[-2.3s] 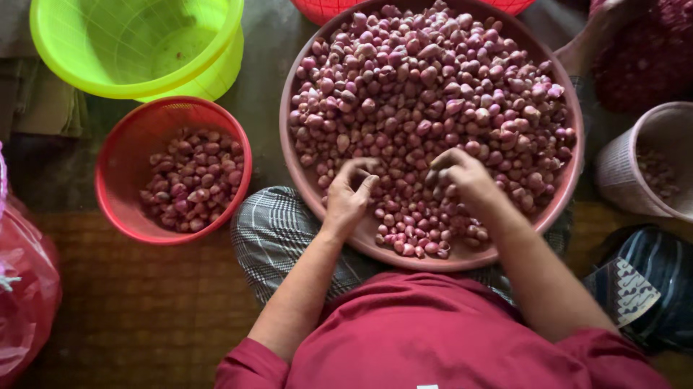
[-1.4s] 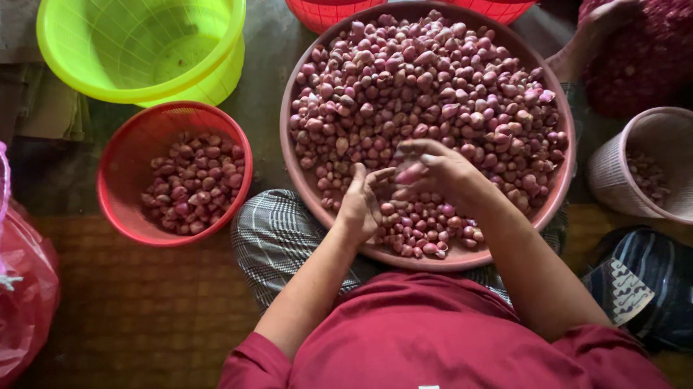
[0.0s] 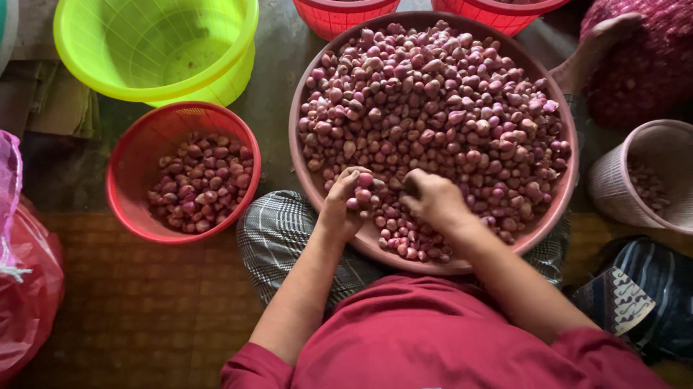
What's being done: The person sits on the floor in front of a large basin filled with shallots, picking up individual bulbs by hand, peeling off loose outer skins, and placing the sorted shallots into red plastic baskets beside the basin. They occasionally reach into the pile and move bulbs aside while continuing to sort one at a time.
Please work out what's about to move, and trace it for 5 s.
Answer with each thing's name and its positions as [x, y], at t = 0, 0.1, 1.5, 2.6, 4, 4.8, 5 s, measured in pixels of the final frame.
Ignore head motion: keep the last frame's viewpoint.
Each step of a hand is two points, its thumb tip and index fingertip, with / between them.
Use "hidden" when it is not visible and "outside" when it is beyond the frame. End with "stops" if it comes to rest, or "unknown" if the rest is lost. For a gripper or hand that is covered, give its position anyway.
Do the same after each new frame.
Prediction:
handful of shallots: [362, 192] [362, 195] [387, 187] [375, 191] [369, 196] [407, 155] [446, 107]
left hand: [354, 171]/[361, 171] [356, 176]/[358, 176] [382, 179]/[386, 179] [344, 170]/[376, 165] [331, 176]/[376, 164] [354, 154]/[385, 136] [364, 158]/[395, 145]
right hand: [404, 196]/[408, 181] [398, 200]/[403, 184] [402, 178]/[391, 176] [390, 178]/[388, 176] [377, 190]/[369, 182] [436, 128]/[405, 137] [484, 78]/[451, 81]

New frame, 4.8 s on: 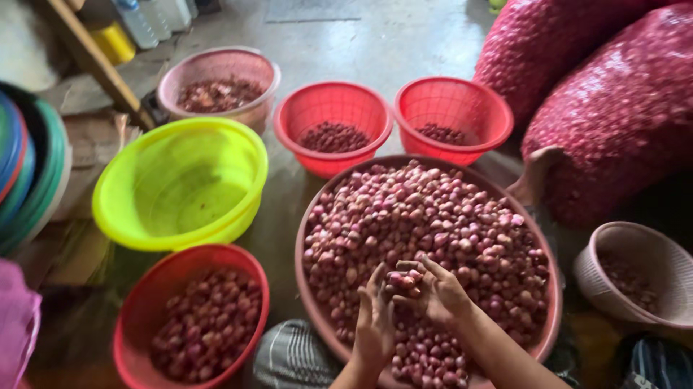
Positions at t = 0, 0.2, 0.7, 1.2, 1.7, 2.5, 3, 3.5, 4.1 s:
handful of shallots: [404, 281] [431, 236] hidden hidden hidden hidden hidden hidden hidden
handful of shallots: hidden hidden hidden hidden hidden [424, 357] [420, 358] [384, 344] [390, 340]
left hand: [357, 288]/[382, 265] [365, 288]/[391, 271] [398, 289]/[415, 282] [430, 335]/[435, 320] outside/[432, 382] [437, 355]/[436, 351] [435, 356]/[430, 351] [385, 318]/[386, 323] [397, 336]/[396, 328]
right hand: [426, 255]/[400, 264] [457, 212]/[431, 215] [455, 172]/[445, 166] [486, 331]/[478, 320] [473, 326]/[466, 322] [444, 367]/[434, 352] [443, 366]/[450, 359] [479, 311]/[477, 302] [448, 343]/[443, 332]

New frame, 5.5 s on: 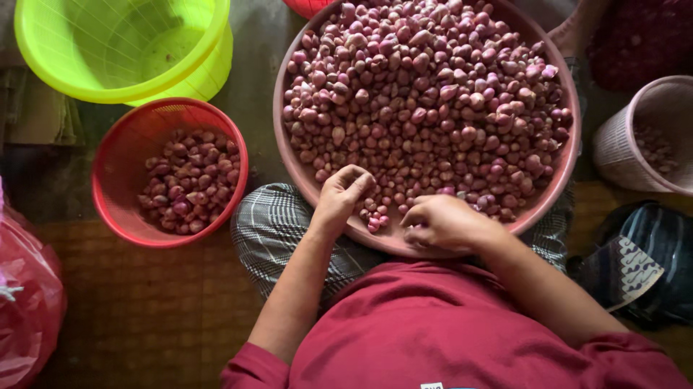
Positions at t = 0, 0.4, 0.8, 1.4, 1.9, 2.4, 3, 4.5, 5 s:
left hand: [367, 177]/[370, 181] [365, 169]/[363, 183] [371, 168]/[378, 173] [385, 180]/[389, 178] [393, 171]/[395, 169] [397, 180]/[386, 175] [416, 164]/[406, 156] [413, 223]/[416, 213] [413, 210]/[419, 200]
right hand: [410, 234]/[407, 227] [415, 180]/[418, 170] [446, 169]/[434, 166] [410, 162]/[410, 162] [412, 163]/[412, 158] [444, 154]/[431, 145] [408, 165]/[399, 164] [449, 213]/[443, 203] [470, 183]/[464, 174]

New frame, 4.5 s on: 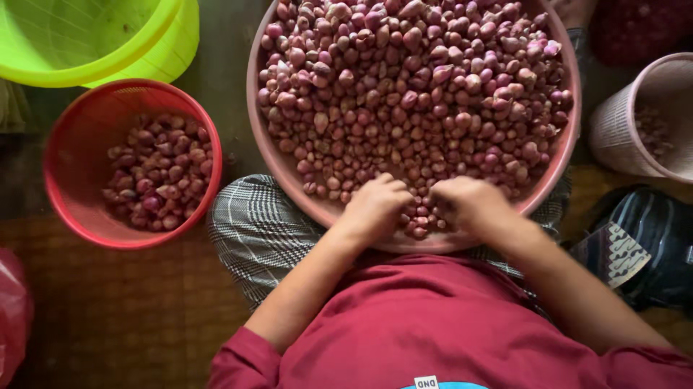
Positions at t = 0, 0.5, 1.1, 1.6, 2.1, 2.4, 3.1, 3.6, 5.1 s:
handful of shallots: hidden hidden hidden [402, 206] [377, 209] [362, 211] [373, 202] [334, 190] hidden
left hand: [401, 218]/[405, 208] [402, 206]/[408, 195] [402, 220]/[400, 212] [385, 173]/[403, 184] [367, 172]/[367, 174] [368, 215]/[362, 201] [377, 212]/[375, 198] [329, 155]/[345, 165] [337, 162]/[339, 161]
right hand: [439, 208]/[433, 197] [461, 175]/[455, 166] [419, 218]/[420, 207] [442, 191]/[433, 175] [388, 236]/[379, 227] [433, 191]/[420, 186] [406, 208]/[401, 201] [390, 182]/[394, 186] [387, 157]/[382, 160]

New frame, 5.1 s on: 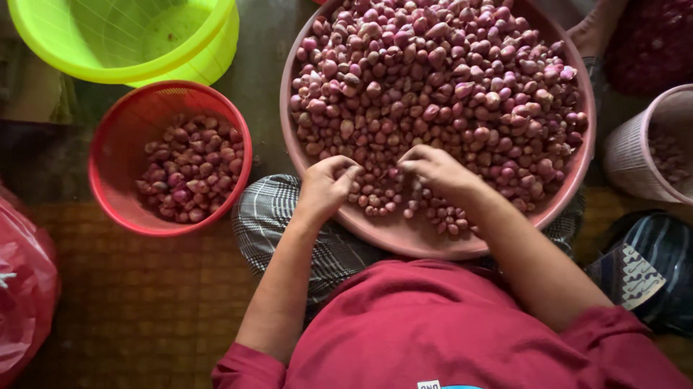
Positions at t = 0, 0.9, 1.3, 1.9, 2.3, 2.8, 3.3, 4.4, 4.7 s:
handful of shallots: hidden hidden [392, 182] [395, 133] [398, 99] [401, 52] hidden hidden hidden
left hand: [359, 167]/[361, 167] [362, 189]/[360, 191] [401, 182]/[393, 171] [433, 172]/[431, 161] [438, 167]/[434, 152] [376, 133]/[366, 107] [368, 125]/[370, 109] [357, 178]/[360, 168] [375, 160]/[378, 159]
right hand: [406, 166]/[401, 169] [412, 175]/[401, 171] [400, 168]/[400, 174] [417, 155]/[407, 160] [425, 139]/[401, 143] [427, 6]/[399, 9] outside [380, 197]/[373, 184] [406, 172]/[401, 165]

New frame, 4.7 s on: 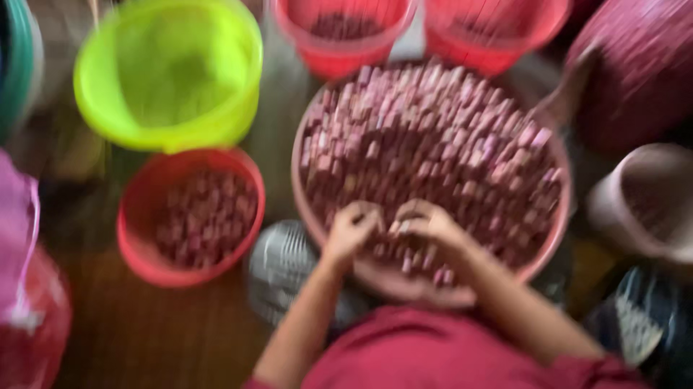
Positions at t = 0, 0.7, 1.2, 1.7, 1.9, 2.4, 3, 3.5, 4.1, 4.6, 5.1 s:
few small shallots: hidden hidden [386, 231] [369, 232] [362, 233] [367, 224] [388, 227] outside hidden hidden hidden
left hand: [375, 215]/[378, 214] [393, 219]/[393, 213] [377, 217]/[387, 209] [377, 224]/[380, 218] [361, 220]/[369, 214] [336, 196]/[371, 196] [357, 204]/[388, 205] [358, 207]/[367, 203] [357, 228]/[359, 224] [376, 231]/[381, 224] [361, 208]/[382, 217]
right hand: [403, 227]/[399, 220] [397, 231]/[392, 204] [395, 235]/[394, 204] [409, 213]/[408, 197] [413, 237]/[409, 230] [412, 241]/[404, 235] [393, 228]/[388, 222] [466, 92]/[460, 81] [371, 245]/[377, 235] [429, 192]/[405, 200] [404, 204]/[393, 190]

